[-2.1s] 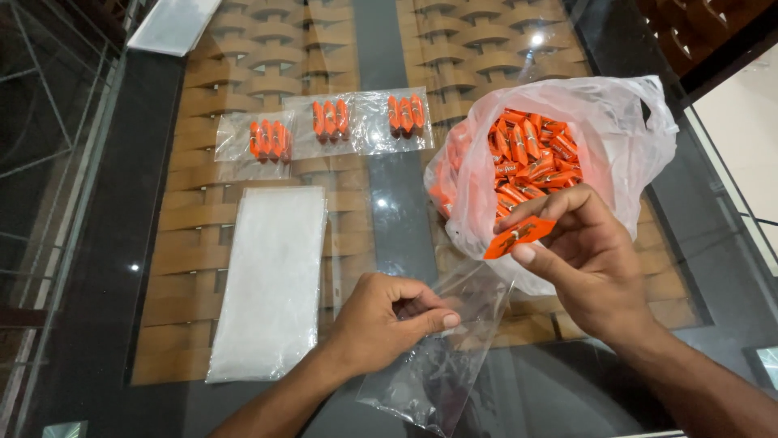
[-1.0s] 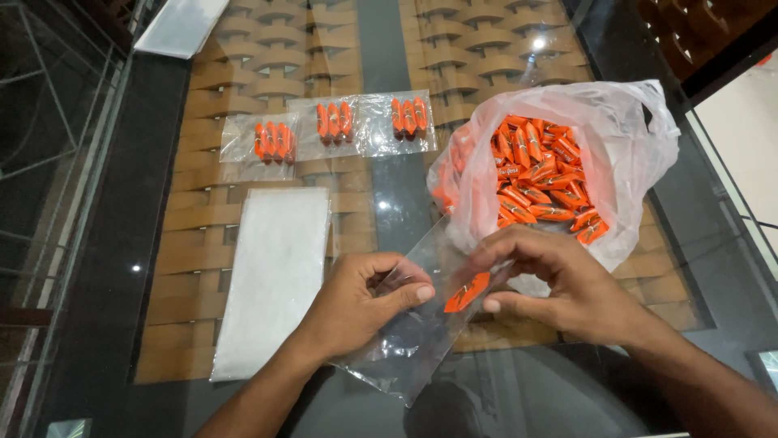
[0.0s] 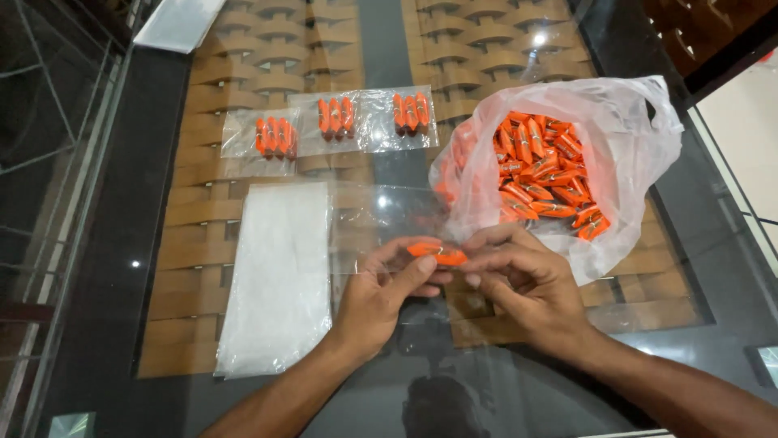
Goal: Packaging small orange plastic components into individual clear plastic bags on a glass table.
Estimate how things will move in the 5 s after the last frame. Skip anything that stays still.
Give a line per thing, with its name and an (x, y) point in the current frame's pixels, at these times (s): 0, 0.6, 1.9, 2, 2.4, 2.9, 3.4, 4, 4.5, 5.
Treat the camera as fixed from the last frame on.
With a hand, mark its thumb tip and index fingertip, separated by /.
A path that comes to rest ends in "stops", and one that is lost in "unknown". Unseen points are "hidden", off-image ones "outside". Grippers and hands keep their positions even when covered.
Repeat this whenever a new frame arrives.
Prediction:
clear plastic bag: (425, 231) (435, 247) (432, 225) (433, 223) (442, 235) (443, 231) (445, 235) (453, 250) (454, 252) (452, 245)
orange plastic clothespin: (436, 253) (434, 262) (443, 256) (440, 255) (422, 266) (426, 265) (423, 265) (431, 277) (425, 278) (435, 272)
left hand: (432, 260)/(443, 245) (442, 271)/(435, 241) (427, 269)/(429, 238) (430, 263)/(426, 235) (449, 276)/(439, 246) (436, 271)/(430, 247) (429, 267)/(432, 258) (444, 278)/(444, 270) (446, 281)/(437, 262) (430, 269)/(432, 256)
right hand: (472, 277)/(464, 273) (464, 276)/(461, 250) (478, 271)/(470, 255) (475, 272)/(468, 250) (448, 309)/(444, 266) (457, 298)/(455, 256) (467, 284)/(473, 273) (459, 291)/(451, 265) (467, 279)/(450, 262) (462, 271)/(452, 260)

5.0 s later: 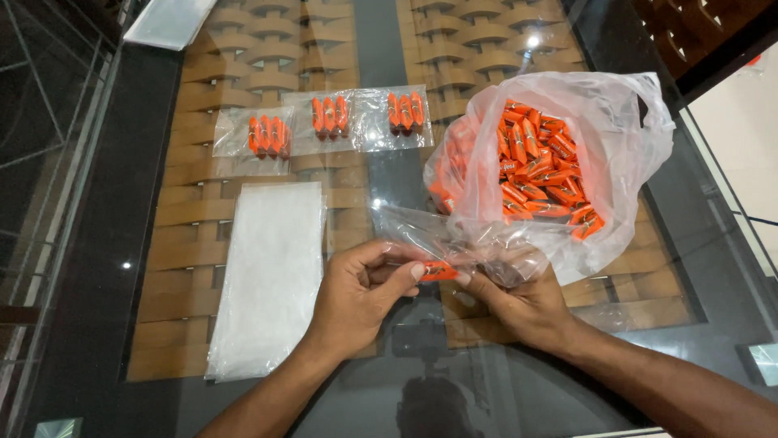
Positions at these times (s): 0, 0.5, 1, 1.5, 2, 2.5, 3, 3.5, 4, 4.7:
clear plastic bag: (447, 245) (433, 228) (433, 196) (437, 203) (438, 203) (440, 203) (438, 207) (437, 207) (436, 208) (446, 224)
orange plastic clothespin: (430, 271) (394, 248) (387, 237) (384, 248) (371, 239) (372, 241) (376, 246) (377, 244) (378, 244) (392, 261)
orange plastic clothespin: hidden hidden hidden hidden (568, 185) (576, 182) (548, 192) (530, 202) (503, 217) (445, 239)
left hand: (425, 268)/(427, 256) (385, 243)/(381, 219) (378, 234)/(377, 219) (390, 244)/(390, 227) (379, 233)/(380, 224) (382, 234)/(384, 227) (386, 239)/(386, 232) (386, 237)/(388, 230) (387, 239)/(389, 230) (416, 261)/(412, 239)
right hand: (457, 271)/(448, 260) (503, 255)/(500, 234) (518, 218)/(526, 215) (518, 224)/(523, 211) (572, 199)/(577, 172) (577, 200)/(570, 148) (547, 209)/(569, 187) (546, 202)/(552, 193) (547, 219)/(528, 204) (504, 316)/(472, 244)

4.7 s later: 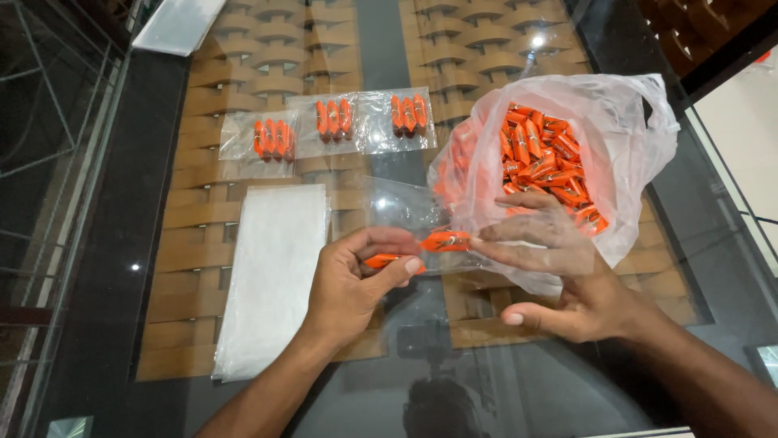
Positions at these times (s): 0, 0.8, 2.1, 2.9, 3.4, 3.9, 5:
clear plastic bag: (447, 226) (450, 254) (451, 247) (457, 227) (494, 232) (451, 242) (452, 249)
orange plastic clothespin: (394, 263) (402, 277) (411, 278) (416, 267) (454, 259) (447, 271) (454, 281)
orange plastic clothespin: (446, 241) (406, 264) (409, 261) (413, 253) (466, 255) (462, 268) (473, 278)
left hand: (418, 262)/(414, 241) (437, 278)/(434, 254) (429, 270)/(423, 251) (412, 261)/(407, 238) (425, 275)/(424, 252) (418, 263)/(418, 264) (408, 283)/(405, 279)
right hand: (505, 317)/(473, 246) (472, 347)/(439, 277) (470, 302)/(447, 267) (528, 269)/(534, 184) (488, 266)/(483, 252) (490, 260)/(486, 255) (465, 325)/(488, 207)

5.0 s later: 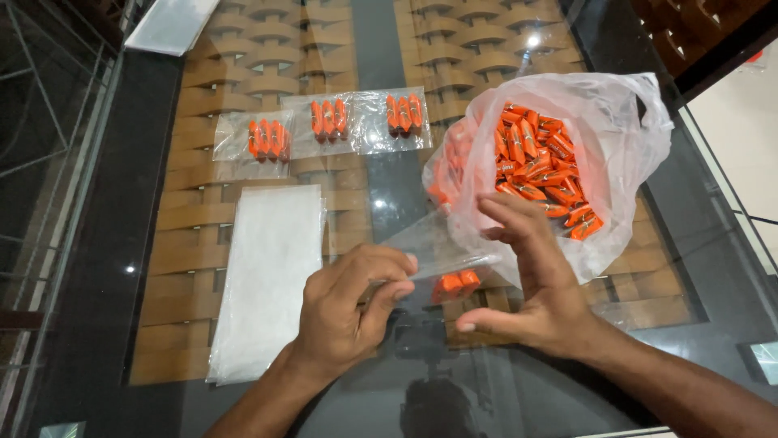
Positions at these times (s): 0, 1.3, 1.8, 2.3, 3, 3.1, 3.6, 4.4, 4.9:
clear plastic bag: (447, 249) (451, 260) (455, 233) (450, 233) (430, 211) (431, 211) (428, 229) (434, 226) (435, 223)
orange plastic clothespin: (450, 282) (456, 290) (417, 278) (404, 274) (395, 261) (395, 261) (396, 276) stops
orange plastic clothespin: (469, 279) (450, 278) (410, 259) (401, 257) (390, 245) (391, 246) (391, 260) stops
orange plastic clothespin: (551, 211) (551, 211) (551, 211) (552, 203) (554, 193) (562, 201) (564, 207) (551, 192) (529, 198)
left hand: (404, 284)/(401, 280) (442, 289)/(428, 276) (398, 263)/(395, 255) (395, 258)/(389, 255) (386, 251)/(391, 238) (386, 251)/(392, 240) (395, 249)/(397, 256) (390, 244)/(393, 258) (389, 245)/(392, 257)
right hand: (461, 326)/(484, 208) (451, 311)/(479, 284) (571, 187)/(587, 186) (541, 226)/(535, 207) (551, 198)/(532, 183) (532, 209)/(527, 189) (530, 203)/(526, 201) (563, 204)/(558, 187) (553, 205)/(543, 187)

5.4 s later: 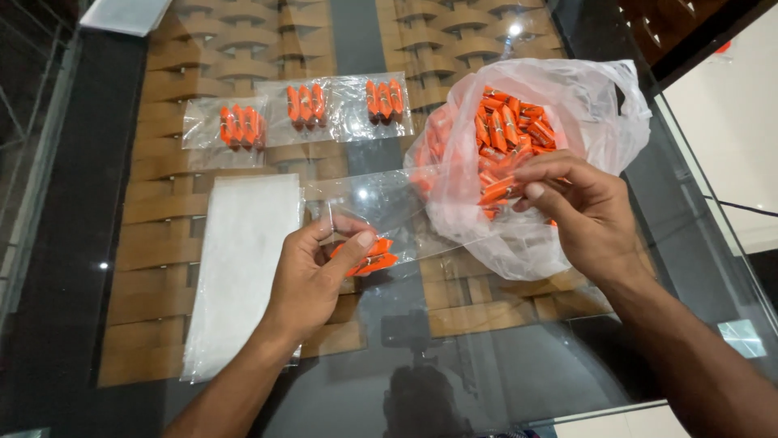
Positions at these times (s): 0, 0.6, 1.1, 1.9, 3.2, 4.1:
clear plastic bag: (407, 215) (408, 214) (406, 209) (407, 216) (404, 230) (406, 252)
orange plastic clothespin: (371, 264) (369, 261) (367, 261) (371, 264) (378, 280) (394, 292)
orange plastic clothespin: (366, 248) (364, 246) (360, 247) (365, 249) (368, 264) (379, 278)
orange plastic clothespin: (500, 189) (489, 197) (480, 202) (443, 221) (426, 235) (385, 263)
left hand: (370, 235)/(373, 245) (367, 234)/(370, 229) (367, 232)/(370, 229) (377, 242)/(379, 232) (392, 251)/(393, 234) (414, 267)/(415, 255)
right hand: (530, 186)/(519, 177) (519, 198)/(512, 195) (510, 206)/(505, 189) (508, 274)/(467, 215) (486, 293)/(456, 243) (471, 314)/(436, 257)

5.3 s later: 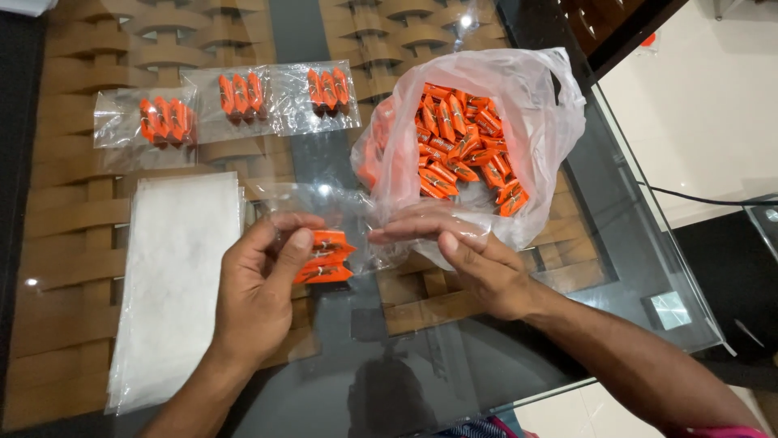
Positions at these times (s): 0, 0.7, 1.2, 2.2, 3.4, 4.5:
clear plastic bag: (362, 234) (364, 223) (377, 261) (405, 214) (381, 191) (355, 185)
orange plastic clothespin: (322, 275) (304, 266) (334, 287) (369, 264) (377, 263) (375, 254)
orange plastic clothespin: (322, 257) (302, 248) (333, 269) (366, 247) (361, 256) (393, 250)
orange plastic clothespin: (321, 240) (304, 230) (334, 248) (369, 227) (346, 245) (411, 247)
left hand: (305, 233)/(319, 224) (285, 225)/(294, 219) (320, 246)/(321, 235) (350, 243)/(346, 211) (337, 249)/(340, 227) (310, 242)/(304, 237)
right hand: (442, 235)/(382, 237) (471, 202)/(448, 210) (421, 286)/(405, 227) (395, 226)/(387, 212) (415, 220)/(416, 200) (425, 219)/(438, 186)

